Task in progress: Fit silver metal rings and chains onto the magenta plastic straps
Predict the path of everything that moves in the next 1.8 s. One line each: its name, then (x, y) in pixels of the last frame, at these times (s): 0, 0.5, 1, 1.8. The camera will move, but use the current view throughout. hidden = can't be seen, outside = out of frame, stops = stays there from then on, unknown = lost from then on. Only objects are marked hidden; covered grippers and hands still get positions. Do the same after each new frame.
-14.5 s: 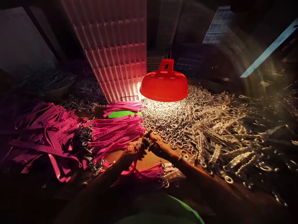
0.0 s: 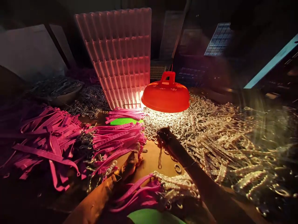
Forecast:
silver chain with ring: (160, 156) hidden hidden (153, 194)

